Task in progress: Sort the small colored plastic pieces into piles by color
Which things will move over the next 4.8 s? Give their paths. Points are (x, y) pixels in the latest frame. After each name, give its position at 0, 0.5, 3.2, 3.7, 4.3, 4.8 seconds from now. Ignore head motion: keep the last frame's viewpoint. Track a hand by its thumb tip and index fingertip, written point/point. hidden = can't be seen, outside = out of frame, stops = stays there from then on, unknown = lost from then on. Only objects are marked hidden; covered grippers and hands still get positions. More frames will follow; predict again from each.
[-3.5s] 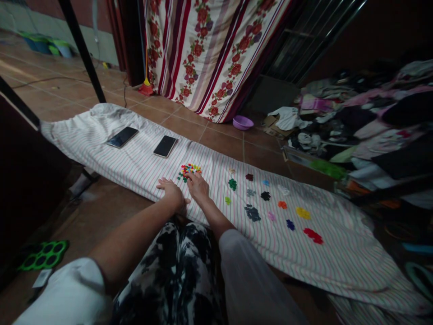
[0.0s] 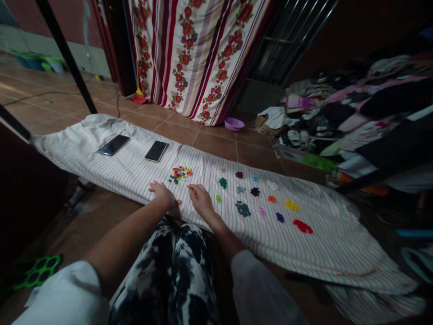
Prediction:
small red plastic piece: hidden (177, 175) (312, 236) hidden hidden hidden
right hand: (191, 191)/(186, 187) (178, 179)/(173, 176) (311, 238)/(312, 235) (313, 238)/(311, 234) (247, 205)/(245, 201) (176, 184)/(177, 180)

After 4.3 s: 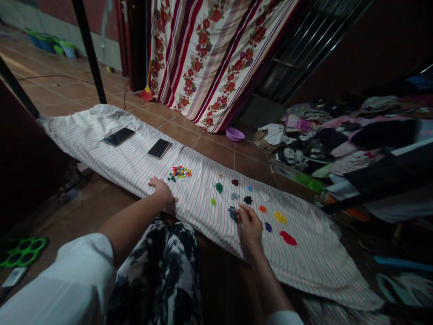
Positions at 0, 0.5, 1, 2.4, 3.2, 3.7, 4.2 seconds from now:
small green plastic piece: hidden hidden (178, 181) (183, 180) (232, 193) (224, 191) (224, 191)
left hand: (177, 203)/(164, 180) (180, 201)/(169, 185) (176, 204)/(169, 190) unknown
right hand: (240, 210)/(238, 207) (176, 182)/(176, 179) (176, 183)/(176, 181) (183, 183)/(182, 180) (232, 195)/(230, 191) (227, 194)/(223, 191) (227, 192)/(222, 190)

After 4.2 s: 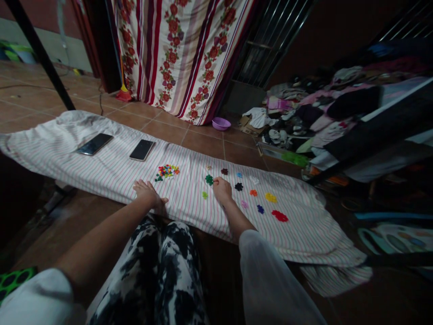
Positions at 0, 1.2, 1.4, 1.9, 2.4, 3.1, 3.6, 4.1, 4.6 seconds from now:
small green plastic piece: hidden hidden hidden (164, 178) (163, 178) (213, 181) stops
right hand: (217, 183)/(213, 181) (213, 182)/(209, 180) (197, 180)/(192, 178) (163, 180)/(162, 178) (165, 181)/(162, 180) (215, 183)/(213, 181) stops

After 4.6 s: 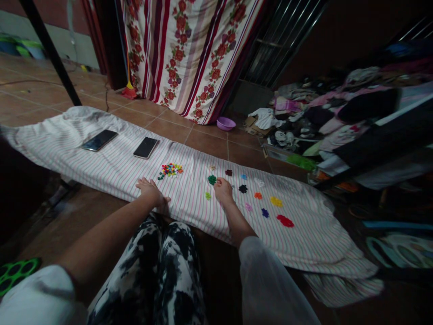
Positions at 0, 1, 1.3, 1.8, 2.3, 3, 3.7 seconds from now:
small green plastic piece: hidden hidden hidden hidden hidden (178, 170) (214, 179)
right hand: (218, 185)/(215, 179) (217, 179)/(212, 173) (212, 179)/(205, 172) (205, 173)/(197, 171) (172, 173)/(169, 169) (180, 173)/(176, 170) (217, 183)/(213, 178)

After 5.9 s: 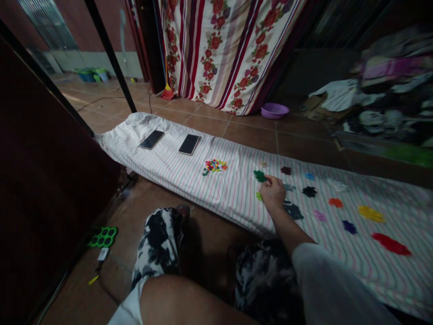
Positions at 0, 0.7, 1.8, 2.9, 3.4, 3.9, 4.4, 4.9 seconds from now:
right hand: (266, 185)/(263, 178) (269, 186)/(264, 177) (207, 174)/(204, 175) (275, 179)/(267, 174) (272, 182)/(263, 174) (268, 174)/(262, 168) (236, 168)/(229, 162) (226, 169)/(220, 159)

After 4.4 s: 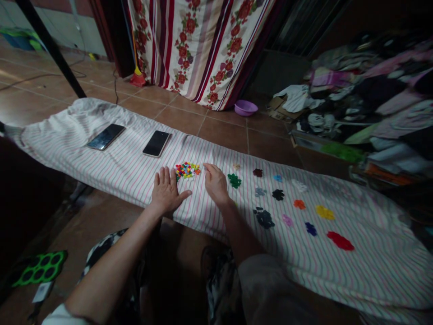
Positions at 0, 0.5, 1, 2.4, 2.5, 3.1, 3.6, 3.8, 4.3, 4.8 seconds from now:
small orange plastic pieces: hidden hidden hidden (201, 180) (200, 181) (200, 183) (200, 181) (200, 180) (243, 180) (305, 205)
left hand: (190, 191)/(172, 170) (195, 183)/(185, 161) (196, 182)/(192, 166) (197, 178)/(201, 180) (194, 179)/(199, 178) (191, 196)/(183, 169) (192, 194)/(185, 170) stops
right hand: (209, 173)/(201, 165) (198, 173)/(191, 161) (200, 179)/(189, 170) (207, 180)/(199, 179) (206, 181)/(199, 179) (204, 184)/(198, 182) (201, 182)/(198, 183) (201, 181)/(199, 181) (245, 182)/(240, 179) (309, 208)/(303, 202)

